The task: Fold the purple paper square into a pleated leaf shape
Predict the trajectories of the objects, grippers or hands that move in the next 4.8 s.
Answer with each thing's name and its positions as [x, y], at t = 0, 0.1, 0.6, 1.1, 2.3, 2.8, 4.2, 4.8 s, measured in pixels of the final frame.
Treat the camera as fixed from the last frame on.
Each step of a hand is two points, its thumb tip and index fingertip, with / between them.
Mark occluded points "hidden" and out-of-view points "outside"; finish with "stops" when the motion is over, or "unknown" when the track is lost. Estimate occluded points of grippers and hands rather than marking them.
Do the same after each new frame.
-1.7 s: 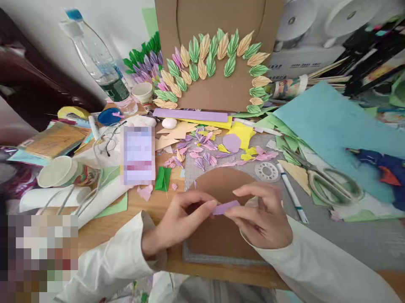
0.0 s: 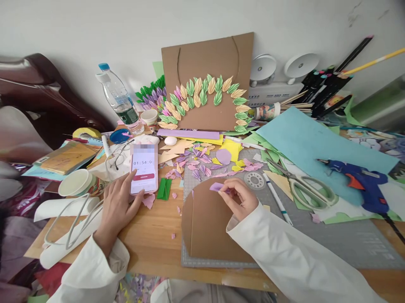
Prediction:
small purple paper piece: [217, 187] [217, 186] [212, 210] [212, 206] [210, 208] [210, 204] [214, 213] [212, 206]
left hand: [142, 189]/[137, 171] [142, 189]/[136, 171] [213, 213]/[203, 205] [208, 211]/[206, 230] [210, 210]/[206, 231] [204, 209]/[209, 196] [210, 216]/[214, 215] [210, 207]/[209, 227]
right hand: [221, 190]/[222, 193] [222, 190]/[222, 193] [223, 207]/[221, 212] [217, 209]/[214, 217] [212, 209]/[212, 217] [221, 205]/[216, 208] [216, 213]/[215, 213] [219, 210]/[214, 215]

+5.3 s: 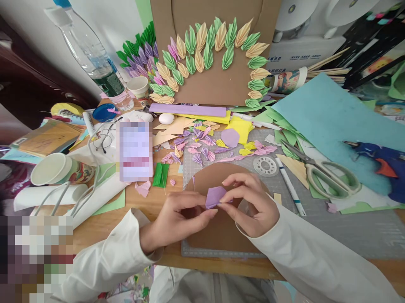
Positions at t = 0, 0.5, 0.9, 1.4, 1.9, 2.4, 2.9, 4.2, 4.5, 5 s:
small purple paper piece: [215, 197] [210, 200] [212, 199] [216, 208] [215, 208] [214, 209] [217, 204] [215, 202] [212, 204] [212, 206]
left hand: [215, 212]/[217, 216] [214, 206]/[209, 220] [211, 202]/[213, 205] [211, 209]/[216, 206] [212, 210]/[218, 210] [214, 211]/[217, 212] [211, 208]/[206, 234] [215, 207]/[220, 211] [216, 208]/[219, 217] [216, 212]/[221, 216]
right hand: [223, 199]/[222, 203] [224, 206]/[215, 208] [226, 202]/[220, 206] [220, 208]/[219, 208] [225, 206]/[222, 209] [222, 211]/[219, 210] [228, 202]/[227, 206] [225, 204]/[223, 206] [222, 206]/[217, 208] [222, 207]/[218, 206]

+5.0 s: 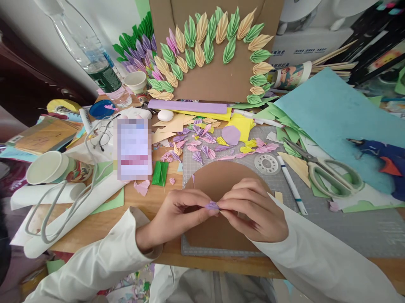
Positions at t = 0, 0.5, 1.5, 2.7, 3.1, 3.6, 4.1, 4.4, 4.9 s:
small purple paper piece: [213, 205] [212, 203] [220, 207] [216, 209] [214, 209] [212, 209] [217, 207] [222, 203] [218, 201]
left hand: [217, 212]/[221, 216] [216, 208]/[217, 211] [213, 213]/[220, 210] [214, 209]/[218, 210] [215, 215]/[223, 208] [214, 213]/[223, 207] [213, 211]/[221, 206] [205, 204]/[215, 200] [201, 202]/[207, 202]
right hand: [223, 207]/[218, 205] [223, 202]/[218, 203] [223, 209]/[222, 207] [227, 206]/[219, 212] [226, 205]/[223, 208] [227, 207]/[221, 211] [225, 208]/[226, 210] [226, 208]/[229, 195] [225, 204]/[226, 217]

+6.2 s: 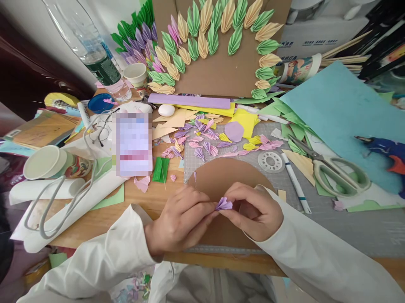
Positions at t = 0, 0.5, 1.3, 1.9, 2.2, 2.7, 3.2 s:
left hand: [214, 211]/[219, 209] [217, 218]/[223, 215] [214, 214]/[222, 216] [217, 218]/[223, 218] [216, 215]/[221, 215] [213, 209]/[221, 206] [210, 205]/[216, 200]
right hand: [222, 210]/[225, 210] [222, 212]/[225, 212] [220, 210]/[222, 211] [218, 213]/[221, 206] [221, 211]/[223, 212] [227, 213]/[227, 210] [235, 198]/[230, 192]

